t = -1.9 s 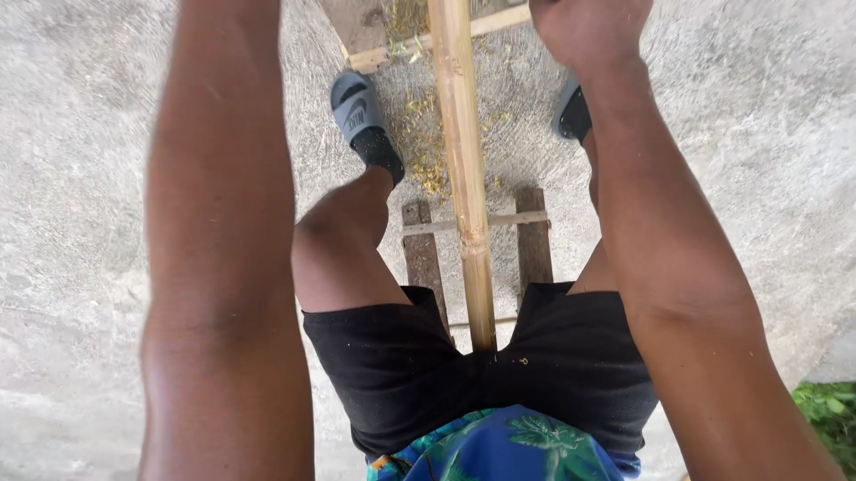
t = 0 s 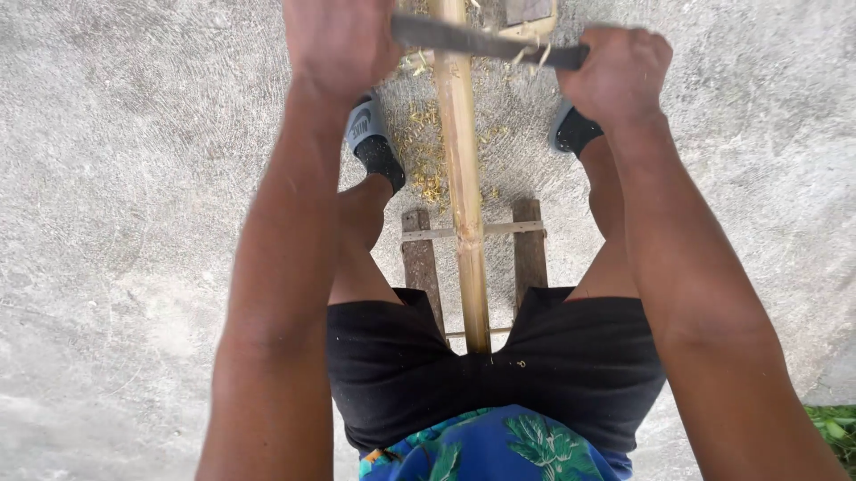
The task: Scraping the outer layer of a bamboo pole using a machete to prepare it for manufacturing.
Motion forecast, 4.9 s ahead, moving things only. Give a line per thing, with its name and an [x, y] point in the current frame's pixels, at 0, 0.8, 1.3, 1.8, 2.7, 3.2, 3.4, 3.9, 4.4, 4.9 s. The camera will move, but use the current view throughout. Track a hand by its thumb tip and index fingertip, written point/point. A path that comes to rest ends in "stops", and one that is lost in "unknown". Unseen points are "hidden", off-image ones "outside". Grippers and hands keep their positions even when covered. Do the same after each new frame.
dark-bladed machete: [492, 47] [494, 174] [478, 16] outside [493, 159] [471, 5] outside [469, 89] [486, 160] outside
right hand: [571, 56]/[584, 64] [570, 170]/[582, 170] [569, 14]/[586, 13] outside [554, 148]/[585, 150] outside unknown

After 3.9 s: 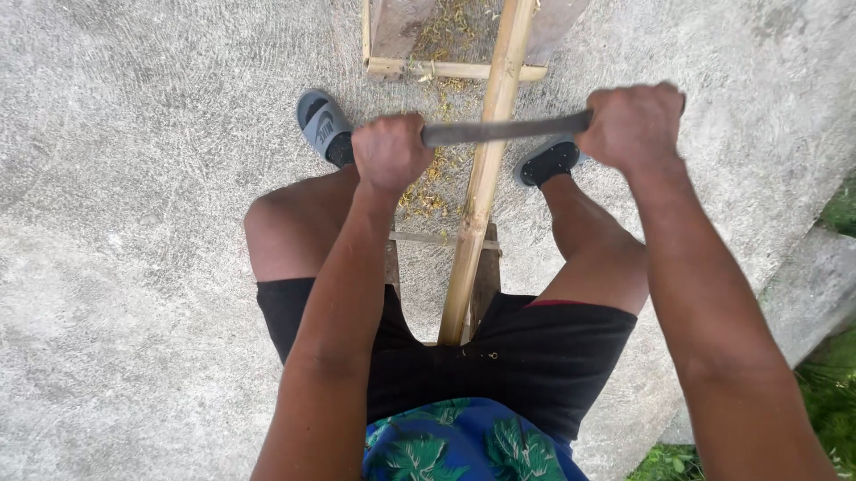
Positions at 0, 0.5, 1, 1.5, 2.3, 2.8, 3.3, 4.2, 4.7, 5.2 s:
dark-bladed machete: [515, 130] [516, 194] [533, 44] [531, 8] [499, 210] [502, 187] [501, 172] stops
left hand: [423, 117]/[413, 141] [427, 200]/[422, 203] [432, 59]/[427, 70] [431, 12]/[425, 17] [438, 211]/[422, 195] [457, 175]/[427, 166] [460, 168]/[432, 158] [468, 153]/[437, 141] [467, 166]/[437, 148] [456, 165]/[431, 153]
right hand: [586, 129]/[594, 127] [586, 191]/[599, 195] [619, 44]/[636, 37] unknown

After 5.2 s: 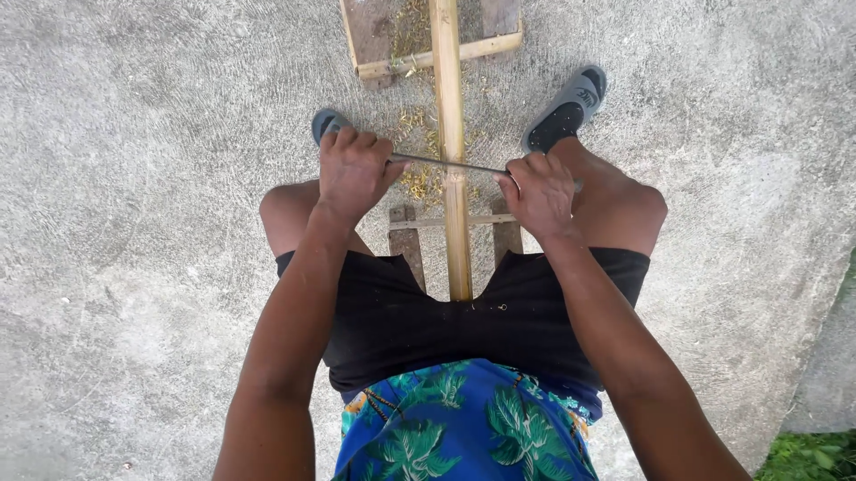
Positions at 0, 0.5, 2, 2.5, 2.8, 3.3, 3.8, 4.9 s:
dark-bladed machete: [455, 164] [467, 202] [465, 196] [467, 165] [465, 136] [465, 130] [472, 208] [470, 203]
left hand: [408, 166]/[385, 159] [409, 198]/[393, 187] [410, 195]/[391, 190] [406, 152]/[385, 157] [402, 133]/[380, 137] [396, 127]/[378, 135] [411, 203]/[396, 198] [400, 198]/[383, 175]
right hand: [498, 180]/[514, 182] [505, 201]/[519, 199] [510, 202]/[514, 197] [509, 167]/[518, 168] [512, 139]/[518, 137] [512, 142]/[522, 143] [517, 197]/[525, 197] [515, 212]/[526, 209]

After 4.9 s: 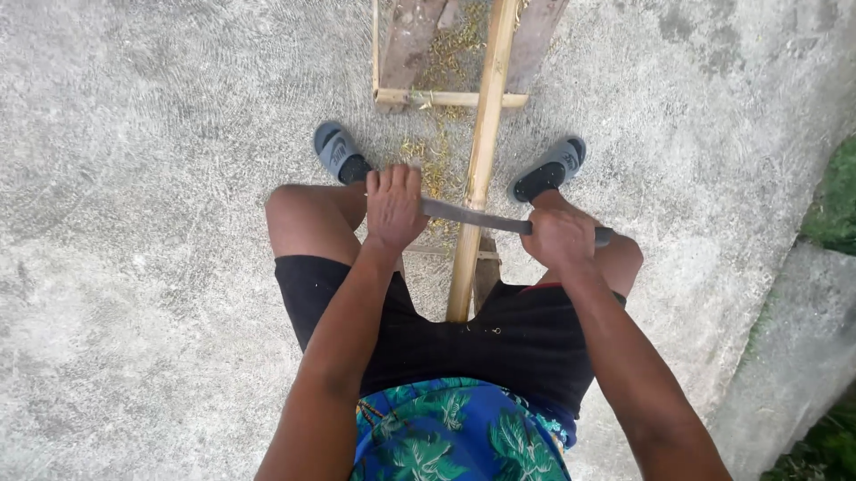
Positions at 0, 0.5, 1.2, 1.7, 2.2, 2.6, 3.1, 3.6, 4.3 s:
dark-bladed machete: [487, 220] [523, 129] [466, 219] [469, 238] [471, 215] [464, 236] [477, 193] [468, 211] [469, 225]
long bamboo pole: [481, 154] [485, 161] [512, 158] stops
left hand: [421, 207]/[410, 184] [491, 242]/[479, 228] [479, 249]/[456, 222] [418, 219]/[412, 205] [415, 202]/[409, 200] [416, 202]/[410, 199] [435, 198]/[409, 196] [415, 203]/[406, 204] [419, 200]/[413, 200]
right hand: [526, 235]/[535, 234] [528, 221]/[537, 236] [509, 240]/[520, 244] [500, 244]/[504, 245] [497, 242]/[497, 241] [496, 237]/[496, 234] [496, 231]/[497, 227] [498, 238]/[497, 234] [499, 240]/[502, 237]

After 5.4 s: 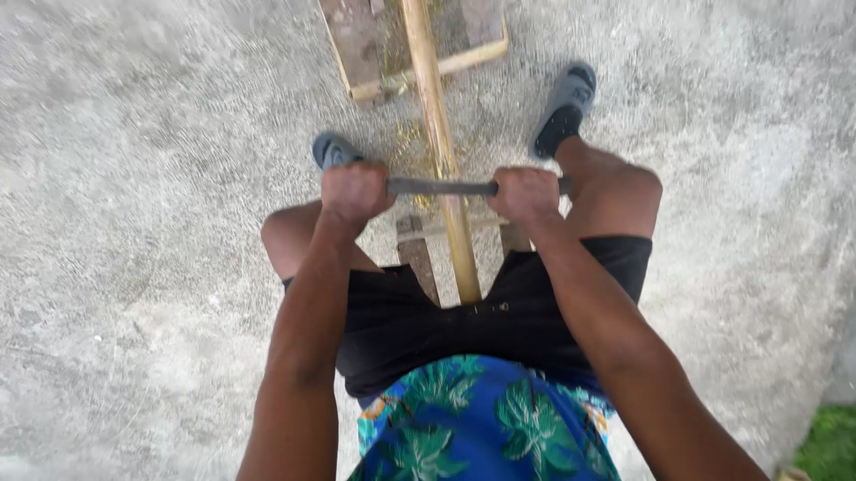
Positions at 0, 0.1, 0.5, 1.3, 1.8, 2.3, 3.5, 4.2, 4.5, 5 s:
dark-bladed machete: [449, 187] [449, 216] [448, 201] [450, 206] [454, 177] [452, 205] [461, 202] [472, 200] [469, 202] [465, 166]
left hand: [389, 192]/[378, 194] [389, 192]/[380, 194] [385, 187]/[375, 193] [387, 182]/[377, 177] [387, 195]/[376, 185] [391, 194]/[383, 195] [399, 204]/[389, 209] [411, 207]/[400, 213] [413, 200]/[398, 206] [406, 167]/[394, 173]
right hand: [491, 208]/[498, 202] [489, 205]/[496, 201] [492, 213]/[496, 210] [488, 193]/[496, 197] [487, 209]/[494, 207] [491, 209]/[492, 207] [510, 197]/[511, 195] [516, 185]/[523, 185] [518, 184]/[525, 188] [514, 155]/[519, 154]

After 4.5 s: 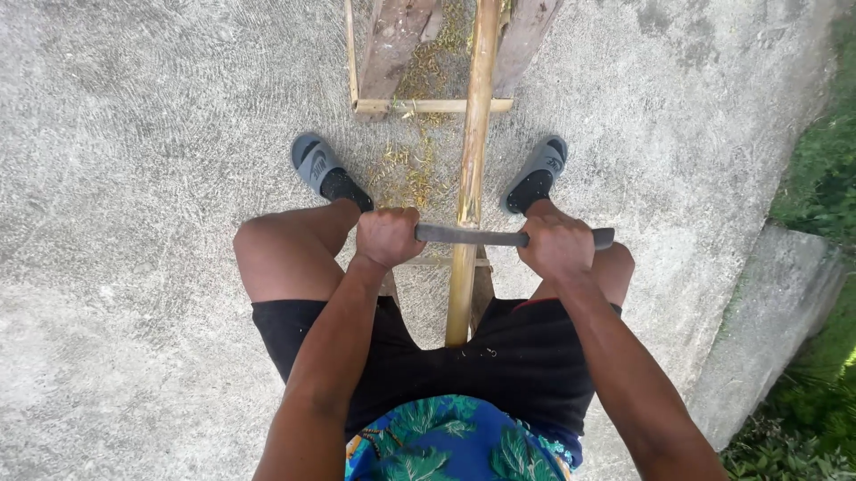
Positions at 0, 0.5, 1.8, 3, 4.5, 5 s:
dark-bladed machete: [481, 237] [485, 202] [479, 172] [487, 51] [475, 54] [465, 167]
left hand: [426, 224]/[408, 227] [426, 190]/[412, 194] [409, 154]/[400, 166] [423, 33]/[412, 28] unknown
right hand: [530, 229]/[535, 234] [531, 202]/[534, 202] [522, 179]/[526, 181] [529, 70]/[538, 61] [524, 64]/[532, 58] [506, 177]/[509, 178]

